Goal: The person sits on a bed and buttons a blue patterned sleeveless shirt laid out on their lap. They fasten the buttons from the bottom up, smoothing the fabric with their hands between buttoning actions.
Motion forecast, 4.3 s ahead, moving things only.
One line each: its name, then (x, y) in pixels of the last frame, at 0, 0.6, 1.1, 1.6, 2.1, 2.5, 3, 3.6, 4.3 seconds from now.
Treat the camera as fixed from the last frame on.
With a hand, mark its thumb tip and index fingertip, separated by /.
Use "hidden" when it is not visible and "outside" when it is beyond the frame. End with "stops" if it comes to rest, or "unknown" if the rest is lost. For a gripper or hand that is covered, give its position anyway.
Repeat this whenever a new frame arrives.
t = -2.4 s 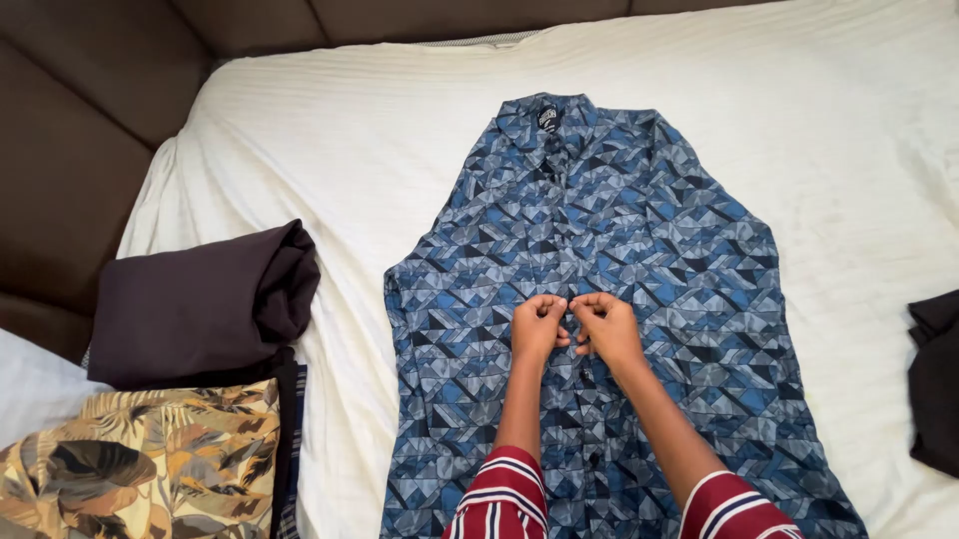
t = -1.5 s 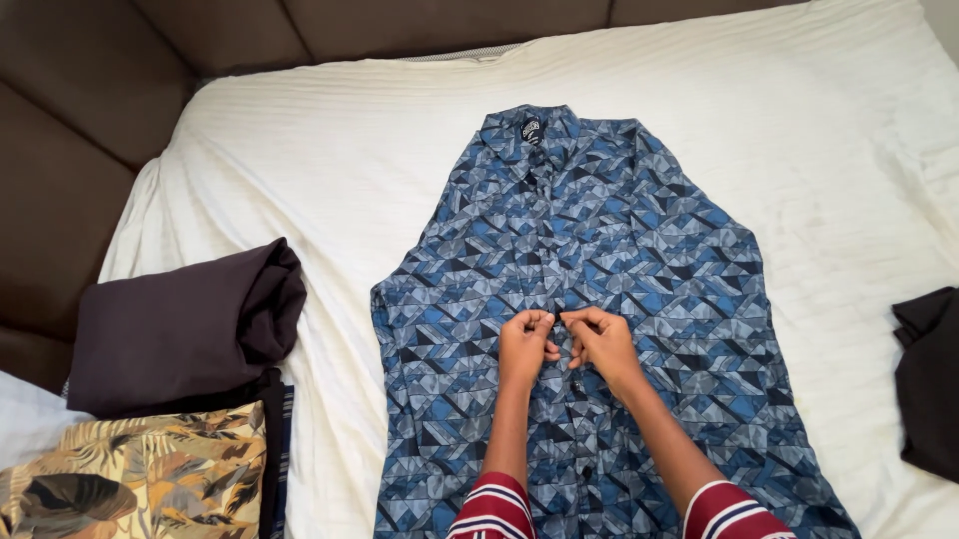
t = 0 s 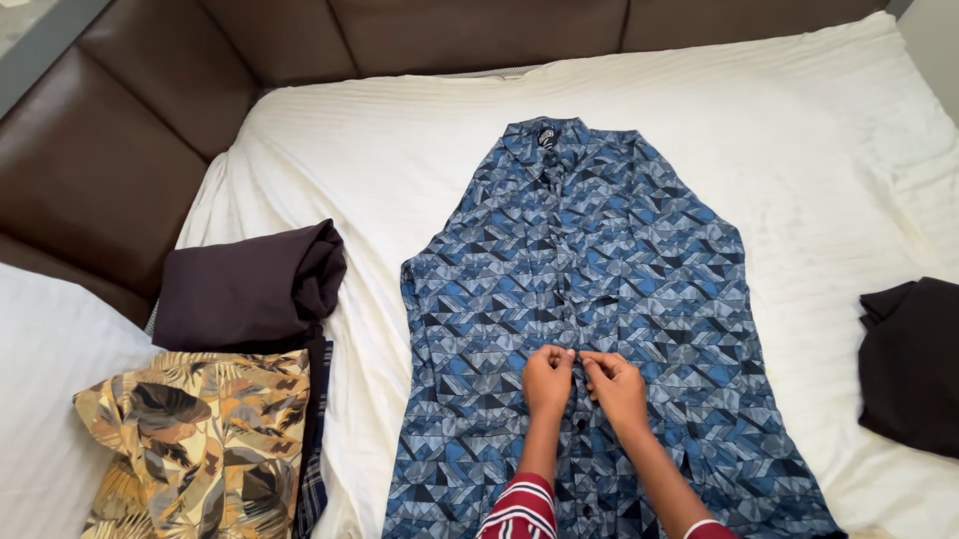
left hand: (568, 350)/(562, 358) (565, 354)/(565, 363) (566, 358)/(565, 365) (566, 367)/(568, 372) (570, 425)/(570, 416) (576, 428)/(570, 420) (573, 429)/(573, 435) stops
right hand: (587, 361)/(581, 355) (579, 361)/(578, 363) (580, 364)/(579, 363) (583, 381)/(572, 370) (597, 424)/(590, 408) (590, 430)/(585, 419) (585, 438)/(584, 432) stops

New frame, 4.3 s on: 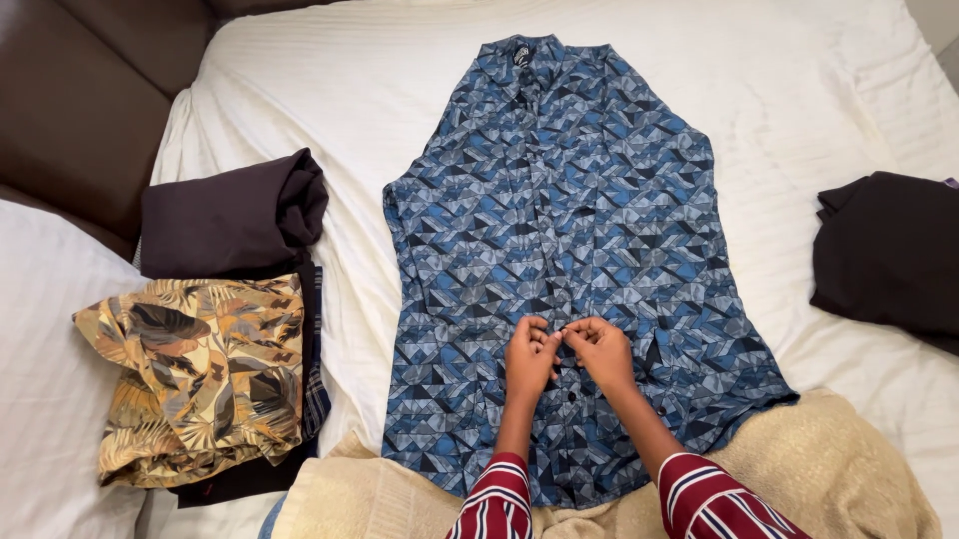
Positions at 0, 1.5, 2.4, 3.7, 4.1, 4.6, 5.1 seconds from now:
left hand: (559, 333)/(553, 332) (556, 341)/(556, 340) (567, 381)/(564, 377) (566, 385)/(561, 378) (558, 390)/(560, 383) (582, 438)/(575, 403) (591, 455)/(594, 436)
right hand: (566, 331)/(567, 330) (569, 347)/(561, 334) (582, 392)/(578, 383) (583, 402)/(578, 387) (587, 409)/(591, 385) (610, 453)/(603, 414) (612, 462)/(605, 446)

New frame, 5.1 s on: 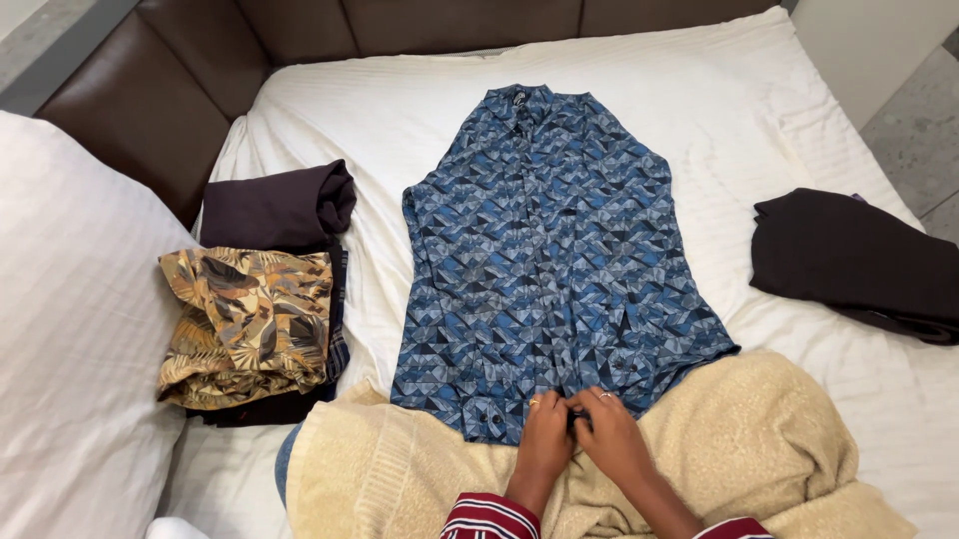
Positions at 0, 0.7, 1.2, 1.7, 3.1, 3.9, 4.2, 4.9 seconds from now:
blue geometric-patterned shirt: (545, 255) (552, 254) (543, 252) (544, 243) (536, 242) (533, 238) (540, 232) (533, 215)
left hand: (565, 424)/(568, 407) (556, 404)/(548, 387) (488, 357)/(494, 361) (458, 315)/(468, 343) (468, 327)/(448, 344) (464, 282)/(470, 290) (466, 271)/(483, 295) (453, 250)/(453, 266)
right hand: (581, 419)/(575, 407) (575, 409)/(579, 423) (545, 428)/(519, 416) (516, 306)/(516, 311) (524, 329)/(544, 321) (523, 343)/(545, 341) (536, 339)/(531, 341) (515, 241)/(521, 234)

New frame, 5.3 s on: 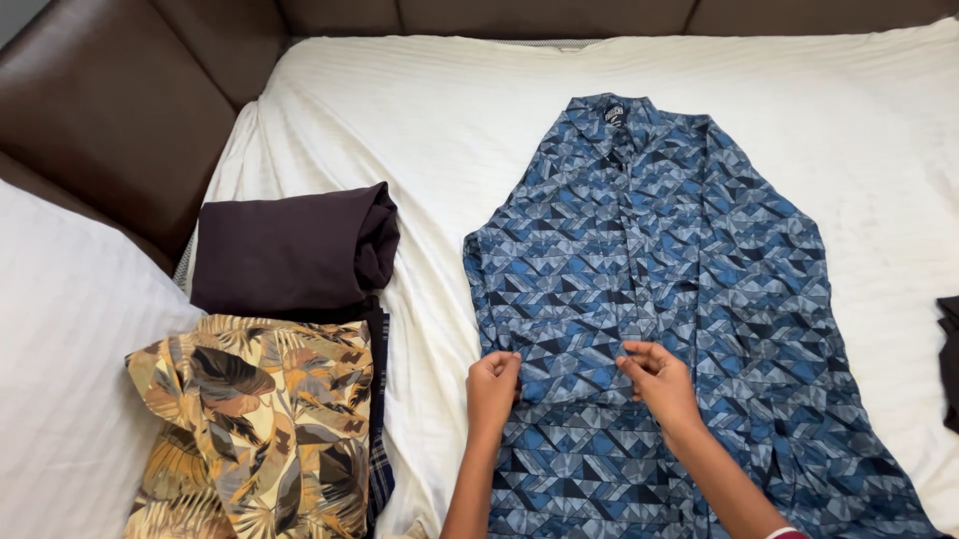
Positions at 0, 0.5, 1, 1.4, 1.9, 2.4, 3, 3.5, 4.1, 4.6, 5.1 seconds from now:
blue geometric-patterned shirt: (653, 326) (654, 329) (649, 333) (648, 331) (652, 329) (648, 329) (647, 327) (646, 320) (649, 320) (654, 337) (665, 360)
left hand: (517, 354)/(522, 367) (570, 388)/(547, 350) (594, 442)/(562, 356) (545, 426)/(534, 349) (506, 403)/(525, 341) (508, 373)/(518, 345) (507, 301)/(498, 310) (510, 275)/(481, 248) (541, 291)/(514, 259) (549, 379)/(515, 347) (543, 468)/(502, 438)
right hand: (620, 359)/(623, 348) (637, 410)/(614, 363) (582, 394)/(576, 351) (585, 429)/(584, 357) (631, 401)/(603, 347) (631, 373)/(609, 323) (594, 289)/(592, 286) (590, 256)/(599, 225) (564, 306)/(576, 267) (578, 425)/(596, 380) outside/(594, 520)

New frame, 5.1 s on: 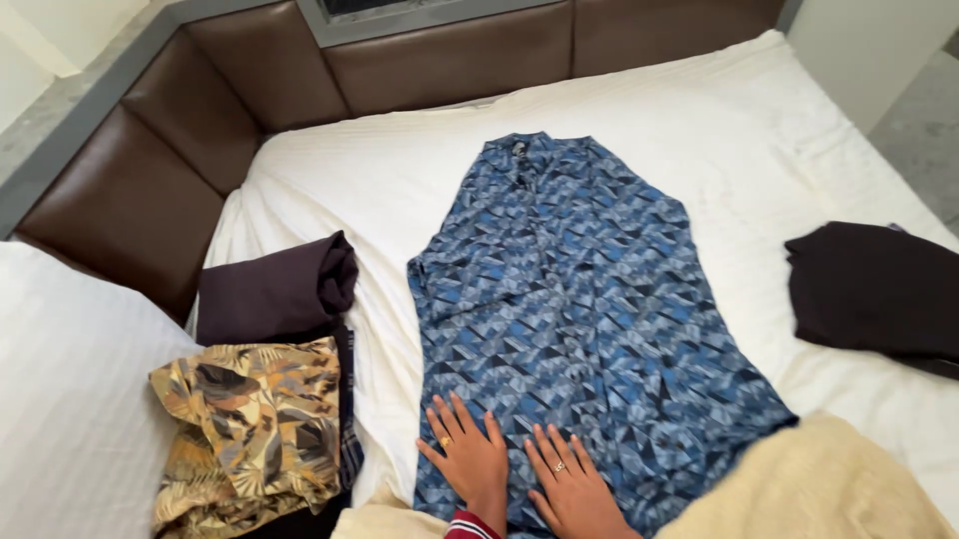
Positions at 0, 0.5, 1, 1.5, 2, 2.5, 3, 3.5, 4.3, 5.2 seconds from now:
left hand: (487, 414)/(451, 395) (570, 475)/(526, 435) (574, 495)/(539, 456) (571, 488)/(539, 452) (579, 476)/(560, 438) (640, 399)/(629, 383) (630, 388)/(620, 369) (628, 402)/(616, 381) (625, 393)/(612, 377) (629, 408)/(615, 377)
right hand: (531, 495)/(531, 443) (639, 464)/(651, 403) (692, 433)/(696, 392) (694, 447)/(673, 430) (688, 418)/(682, 411) (692, 398)/(694, 398) (701, 384)/(701, 372) (696, 399)/(700, 366) (700, 397)/(696, 362) (707, 389)/(695, 362)

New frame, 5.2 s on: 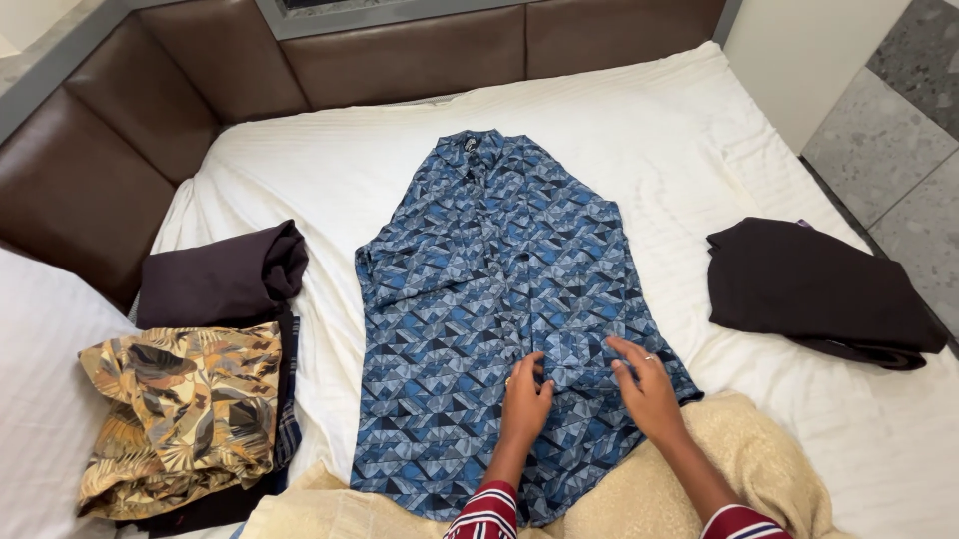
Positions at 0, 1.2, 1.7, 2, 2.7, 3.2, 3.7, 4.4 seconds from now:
blue geometric-patterned shirt: (502, 305) (503, 302) (501, 299) (501, 288) (499, 293) (494, 290) stops
left hand: (551, 383)/(540, 355) (553, 404)/(546, 362) (559, 401)/(564, 360) (543, 371)/(561, 334) (550, 296)/(536, 322) (541, 287)/(530, 311) (581, 312)/(576, 282) (519, 310)/(535, 278)
right hand: (616, 363)/(609, 340) (613, 385)/(608, 366) (595, 402)/(586, 359) (608, 373)/(600, 351) (610, 319)/(622, 306) (614, 311)/(618, 307) (591, 317)/(596, 289) (637, 303)/(628, 285)

